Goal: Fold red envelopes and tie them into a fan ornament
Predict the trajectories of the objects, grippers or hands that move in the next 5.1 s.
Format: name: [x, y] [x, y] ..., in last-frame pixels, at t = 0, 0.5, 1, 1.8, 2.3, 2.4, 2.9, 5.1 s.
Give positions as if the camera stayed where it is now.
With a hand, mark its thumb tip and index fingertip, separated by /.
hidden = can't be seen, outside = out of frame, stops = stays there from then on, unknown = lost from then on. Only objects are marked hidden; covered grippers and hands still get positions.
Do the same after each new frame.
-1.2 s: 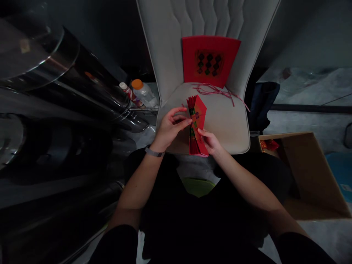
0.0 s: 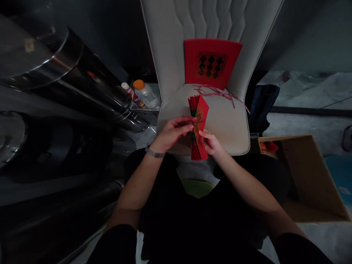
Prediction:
tied bundle of folded red envelopes: [199, 126] [197, 127] [197, 125] [199, 124] [198, 124] [198, 124] [199, 124] [219, 152]
left hand: [194, 126]/[194, 120] [195, 130]/[194, 118] [189, 122]/[184, 120] [189, 125]/[189, 122] [188, 125]/[188, 121] [187, 127]/[188, 121] [192, 123]/[192, 120] unknown
right hand: [197, 133]/[195, 128] [197, 133]/[195, 128] [196, 133]/[194, 128] [199, 130]/[197, 126] [198, 131]/[195, 126] [198, 130]/[195, 126] [199, 130]/[196, 125] [222, 143]/[213, 138]

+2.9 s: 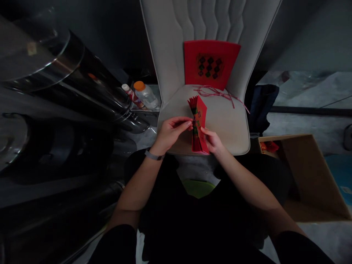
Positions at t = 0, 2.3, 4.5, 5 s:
tied bundle of folded red envelopes: [199, 124] [218, 152] [214, 152] [211, 126]
right hand: [199, 130]/[195, 126] [222, 142]/[213, 137] [220, 145]/[209, 138] [213, 130]/[210, 126]

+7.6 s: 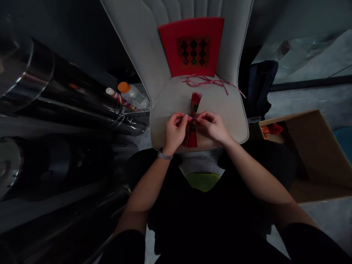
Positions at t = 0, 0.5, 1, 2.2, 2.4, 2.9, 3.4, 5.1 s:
left hand: [188, 115]/[186, 117] [187, 115]/[184, 117] [191, 118]/[190, 118] [197, 133]/[194, 122] [188, 133]/[192, 128] [191, 137]/[180, 122] [191, 134]/[189, 133] [190, 134]/[189, 130]
right hand: [197, 119]/[197, 121] [199, 118]/[199, 120] [195, 123]/[195, 123] [195, 122]/[196, 121] [196, 125]/[196, 120] [195, 129]/[198, 127] [197, 129]/[198, 128] [217, 107]/[211, 100]

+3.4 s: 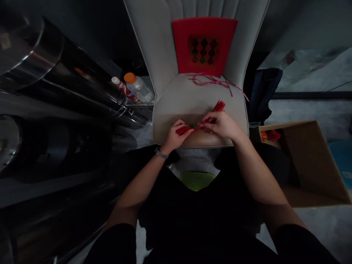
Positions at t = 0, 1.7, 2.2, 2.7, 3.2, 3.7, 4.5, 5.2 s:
tied bundle of folded red envelopes: [200, 123] [201, 121] [201, 121] [201, 121] [201, 120] [205, 122] [206, 119] [207, 116]
left hand: [193, 131]/[191, 130] [192, 130]/[192, 126] [192, 129]/[189, 128] [191, 129]/[187, 123] [189, 130]/[192, 123] [197, 117]/[199, 115] [203, 114]/[200, 115] [208, 127]/[204, 120]
right hand: [200, 126]/[201, 125] [222, 106]/[216, 99] [221, 106]/[214, 100] [215, 106]/[213, 108] [215, 114]/[216, 114] [207, 122]/[206, 127] [210, 114]/[212, 120] [208, 117]/[208, 121]

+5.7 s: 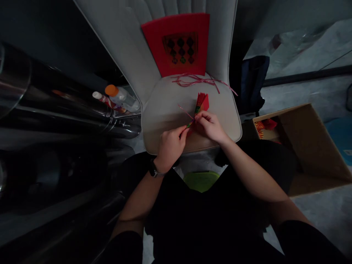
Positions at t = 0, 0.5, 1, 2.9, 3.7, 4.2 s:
tied bundle of folded red envelopes: [195, 119] [185, 122] [183, 124] [185, 126] [179, 120] [177, 117]
left hand: [189, 130]/[191, 128] [180, 118]/[180, 118] [174, 120]/[175, 122] unknown
right hand: [195, 117]/[196, 123] [198, 104]/[197, 111] [192, 128]/[186, 120] [184, 138]/[188, 114] [188, 127]/[184, 121] [185, 132]/[186, 123]

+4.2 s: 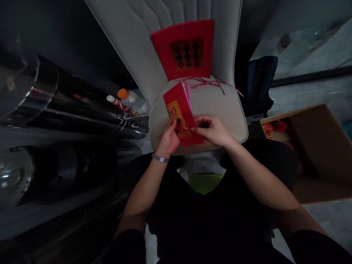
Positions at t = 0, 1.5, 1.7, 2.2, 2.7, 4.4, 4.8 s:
tied bundle of folded red envelopes: [182, 117] [186, 126] [189, 128] [192, 124] [177, 120] [182, 135] [187, 130]
left hand: [176, 120]/[181, 113] [182, 128]/[183, 123] [184, 131]/[184, 124] [186, 122]/[183, 123] [180, 125]/[180, 121] [178, 130]/[183, 134] [184, 132]/[186, 129]
right hand: [190, 131]/[191, 123] [193, 131]/[197, 128] [194, 132]/[200, 126] [207, 99]/[210, 91] [190, 130]/[190, 128] [199, 139]/[201, 138] [202, 122]/[200, 117]

